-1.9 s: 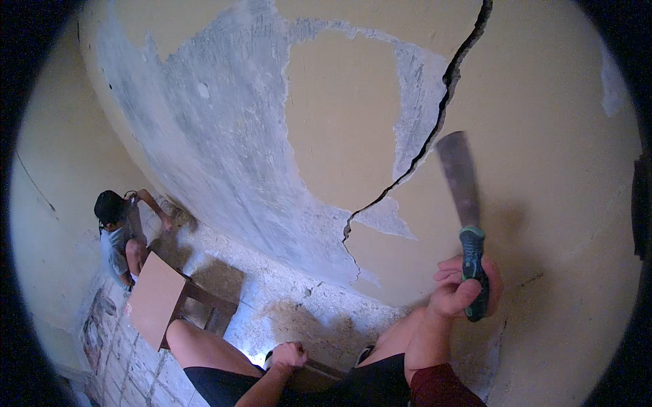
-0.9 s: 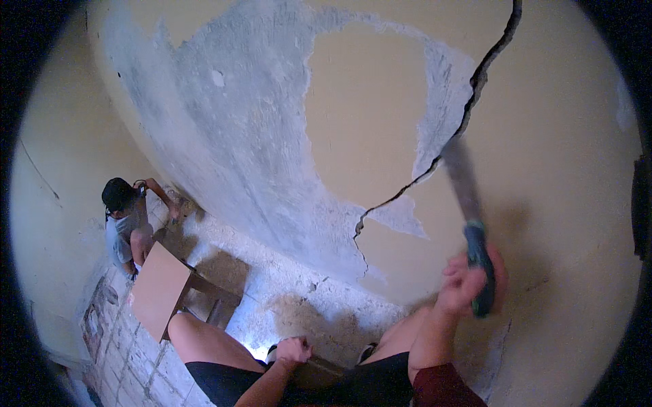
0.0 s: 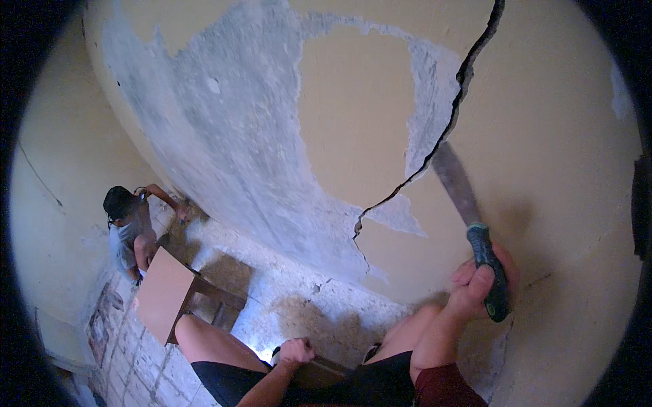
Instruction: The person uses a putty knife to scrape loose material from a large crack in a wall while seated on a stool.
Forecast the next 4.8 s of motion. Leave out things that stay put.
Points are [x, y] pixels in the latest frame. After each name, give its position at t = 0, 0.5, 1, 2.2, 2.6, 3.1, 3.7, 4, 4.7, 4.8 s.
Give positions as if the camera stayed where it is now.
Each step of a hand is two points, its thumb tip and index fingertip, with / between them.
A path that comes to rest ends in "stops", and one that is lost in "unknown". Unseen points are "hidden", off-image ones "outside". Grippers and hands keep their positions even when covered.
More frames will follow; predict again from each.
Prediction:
putty knife with green and black handle: [477, 228] [468, 214] [471, 224] [451, 221] [453, 208] [466, 213] [449, 205] [451, 206] [476, 215] [445, 201]
right hand: [480, 258]/[482, 239] [475, 241]/[479, 224] [483, 266]/[491, 238] [473, 250]/[470, 220] [471, 234]/[468, 208] [472, 233]/[470, 211] [472, 240]/[472, 211] [466, 235]/[467, 204] [467, 250]/[470, 218] [459, 242]/[463, 211]

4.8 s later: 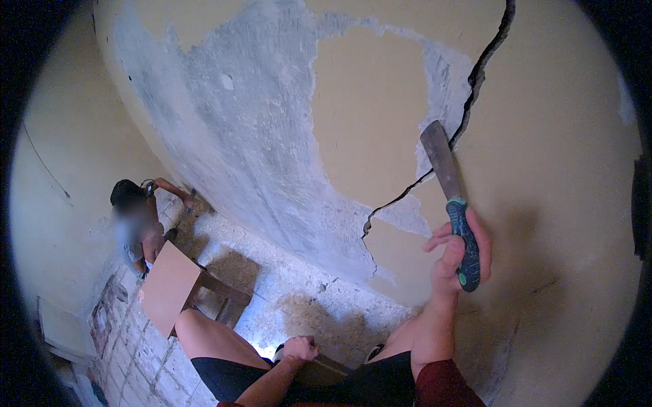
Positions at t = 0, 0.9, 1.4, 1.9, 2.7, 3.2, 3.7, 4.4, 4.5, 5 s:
putty knife with green and black handle: [456, 205] [456, 208] [476, 234] [465, 200] [460, 202] [460, 201] [487, 223] [471, 226] [456, 215] [487, 238]
right hand: [470, 246]/[474, 215] [470, 246]/[468, 217] [492, 275]/[484, 241] [487, 222]/[480, 207] [473, 224]/[473, 204] [471, 223]/[469, 202] [502, 240]/[493, 224] [470, 251]/[484, 233] [456, 242]/[476, 226] [484, 272]/[496, 247]

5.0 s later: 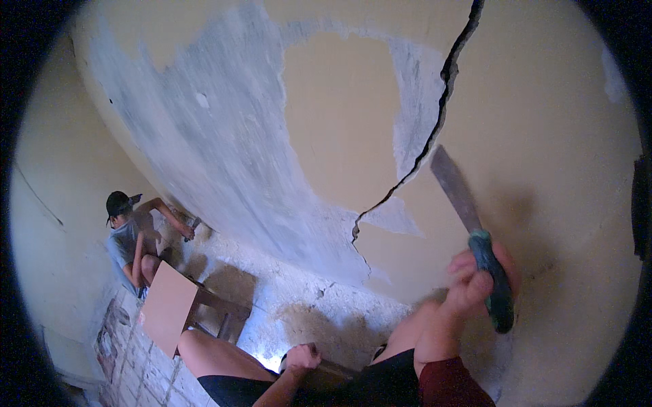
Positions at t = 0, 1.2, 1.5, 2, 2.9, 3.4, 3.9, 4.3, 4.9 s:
putty knife with green and black handle: [479, 236] [464, 234] [459, 229] [472, 236] [468, 235] [446, 214] [466, 233] [456, 227] [452, 223]
right hand: [478, 271]/[489, 244] [467, 266]/[475, 233] [467, 251]/[472, 226] [468, 267]/[480, 241] [467, 263]/[475, 230] [459, 231]/[460, 205] [463, 248]/[468, 222] [458, 240]/[465, 220] [456, 234]/[461, 214]

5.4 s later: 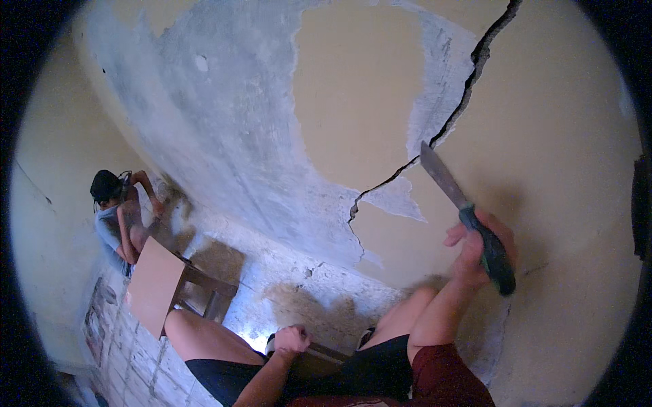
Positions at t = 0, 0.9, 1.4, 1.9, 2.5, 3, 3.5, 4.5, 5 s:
putty knife with green and black handle: [468, 214] [466, 218] [453, 223] [438, 205] [459, 211] [456, 208] [478, 229] [453, 205] [456, 209]
right hand: [455, 227]/[465, 208] [469, 232]/[475, 214] [431, 241]/[442, 222] [440, 221]/[452, 202] [468, 232]/[470, 208] [469, 227]/[475, 206] [462, 241]/[472, 228] [463, 228]/[478, 213] [461, 226]/[467, 215]

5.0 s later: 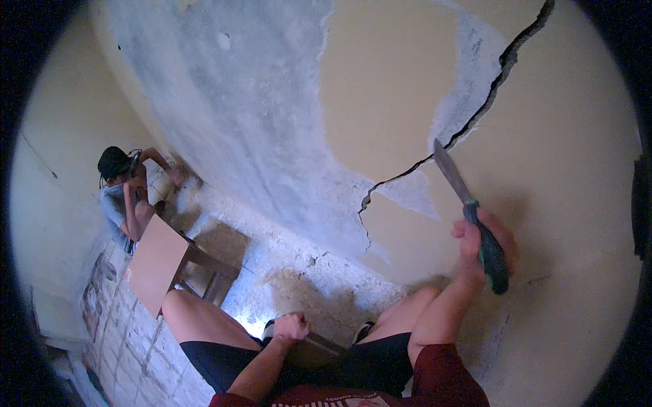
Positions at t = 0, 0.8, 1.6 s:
right hand: [475, 230]/[482, 219] [468, 226]/[475, 213] [483, 255]/[495, 227]

